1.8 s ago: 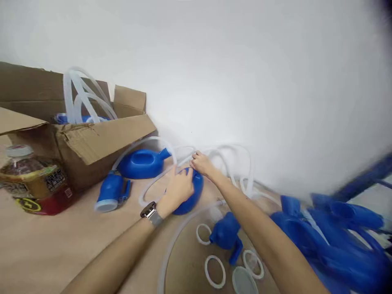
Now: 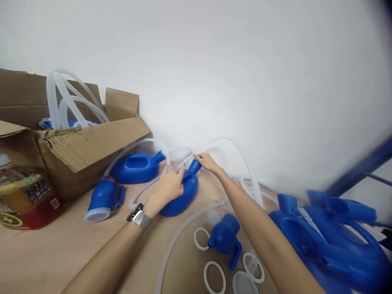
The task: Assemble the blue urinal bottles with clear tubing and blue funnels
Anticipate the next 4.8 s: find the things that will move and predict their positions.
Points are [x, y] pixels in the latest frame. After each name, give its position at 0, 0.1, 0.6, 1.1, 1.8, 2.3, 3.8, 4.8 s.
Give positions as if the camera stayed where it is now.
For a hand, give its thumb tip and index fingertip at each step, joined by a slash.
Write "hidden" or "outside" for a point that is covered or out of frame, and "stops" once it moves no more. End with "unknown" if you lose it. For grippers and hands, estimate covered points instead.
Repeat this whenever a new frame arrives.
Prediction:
blue urinal bottle: [181, 195] [181, 196] [181, 195] [181, 195] [181, 196] [181, 194] [181, 195] [173, 185]
clear tube with cap: [156, 141] [156, 141] [156, 141] [156, 141] [156, 141] [156, 141] [156, 141] [164, 148]
white plastic ring: [197, 159] [198, 160] [199, 160] [199, 160] [199, 161] [199, 160] [217, 160] [238, 292]
left hand: [177, 182]/[186, 168] [177, 182]/[185, 168] [178, 183]/[186, 170] [178, 183]/[185, 170] [178, 183]/[185, 170] [178, 183]/[185, 170] [176, 182]/[186, 170] [160, 146]/[161, 143]
right hand: [191, 154]/[198, 161] [190, 155]/[198, 162] [189, 157]/[202, 162] [191, 156]/[197, 161] [190, 159]/[202, 163] [190, 155]/[199, 163] [204, 157]/[206, 158] outside

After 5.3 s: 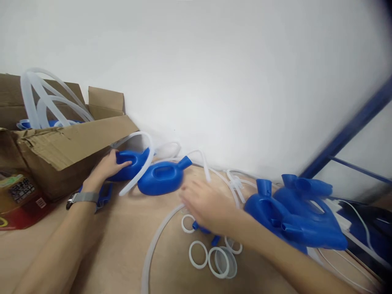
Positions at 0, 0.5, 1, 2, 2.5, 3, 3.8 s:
right hand: [184, 201]/[179, 199] [139, 154]/[144, 151] [137, 144]/[142, 147] [149, 147]/[153, 147] [146, 147]/[154, 150] [146, 146]/[151, 151] [146, 145]/[150, 148]

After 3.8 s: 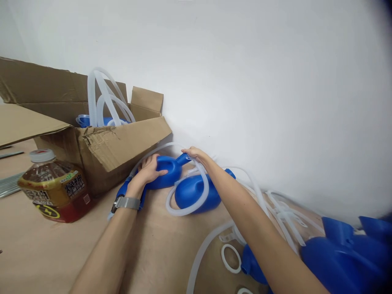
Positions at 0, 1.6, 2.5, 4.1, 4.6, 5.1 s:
blue funnel with handle: [129, 194] [129, 194] [184, 209] [261, 197] [271, 196] [253, 201]
clear tube with cap: [205, 178] [205, 178] [259, 213] outside outside outside
translucent lid with tab: hidden [100, 210] outside [329, 248] outside outside
white plastic ring: [188, 154] outside [243, 292] stops
white plastic ring: hidden hidden hidden [278, 207] [290, 207] [289, 224]
right hand: [180, 149]/[182, 152] outside/[245, 293] [219, 290]/[210, 215] [306, 196]/[292, 194] [316, 193]/[301, 192] [293, 197]/[283, 198]

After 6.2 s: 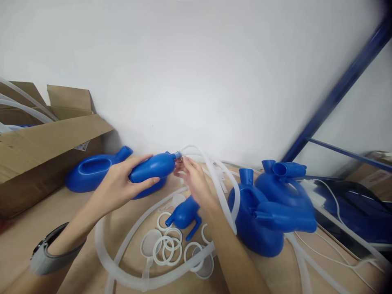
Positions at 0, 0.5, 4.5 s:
blue funnel with handle: [153, 168] [154, 169] [233, 225]
left hand: [160, 176]/[151, 155] [160, 179]/[154, 157] [178, 248]/[187, 229]
right hand: [182, 155]/[177, 162] [186, 153]/[181, 157] [243, 244]/[228, 214]

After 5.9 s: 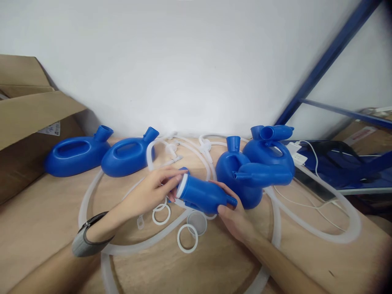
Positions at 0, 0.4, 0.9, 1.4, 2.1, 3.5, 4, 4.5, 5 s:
blue funnel with handle: [204, 195] [205, 196] [203, 202] [205, 211] [203, 211] [201, 200] [193, 206] stops
white plastic ring: hidden hidden hidden hidden hidden hidden [133, 135] [154, 131] [155, 131]
white plastic ring: [182, 186] [182, 187] [182, 192] [185, 199] [184, 201] [181, 191] [173, 204] stops
left hand: [184, 176]/[191, 178] [183, 196]/[189, 173] [179, 203]/[192, 179] [179, 210]/[197, 183] [179, 214]/[193, 188] unknown
right hand: [217, 207]/[209, 182] [214, 207]/[209, 183] [215, 212]/[207, 184] [217, 210]/[205, 195] [210, 232]/[201, 193] [200, 214]/[202, 188] [197, 219]/[193, 194] stops

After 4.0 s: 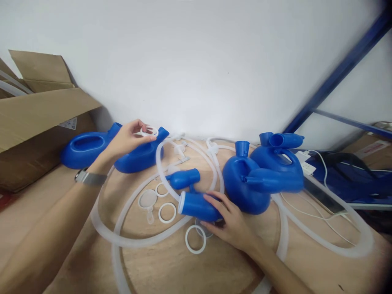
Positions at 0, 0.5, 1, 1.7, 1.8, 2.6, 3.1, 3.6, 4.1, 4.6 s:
blue urinal bottle: [138, 157] [138, 157] [138, 157] [138, 157] [138, 157] [143, 156] [137, 158] [124, 169] stops
blue funnel with handle: [200, 207] [200, 207] [200, 208] [200, 208] [200, 208] [200, 209] [207, 196] [209, 183] [199, 184] [199, 184]
white plastic ring: [148, 132] [165, 131] [165, 130] [166, 131] [167, 132] [166, 133] [164, 133] [160, 143] [167, 152] hidden
white plastic ring: [182, 203] [183, 202] [183, 203] [183, 203] [183, 203] [183, 204] [191, 187] [195, 179] hidden hidden
left hand: [157, 136]/[147, 132] [172, 131]/[166, 128] [169, 127]/[166, 129] [171, 134]/[172, 131] [171, 139]/[173, 132] [170, 135]/[170, 133] [167, 142]/[170, 130] [149, 160]/[151, 141] [149, 172]/[152, 152] [151, 174]/[157, 152]
right hand: [205, 219]/[203, 194] [205, 220]/[203, 194] [206, 220]/[204, 195] [206, 219]/[204, 195] [206, 220]/[204, 195] [206, 219]/[204, 195] [211, 205]/[211, 186] [205, 186]/[204, 171] [162, 125]/[155, 135] [154, 134]/[146, 137]

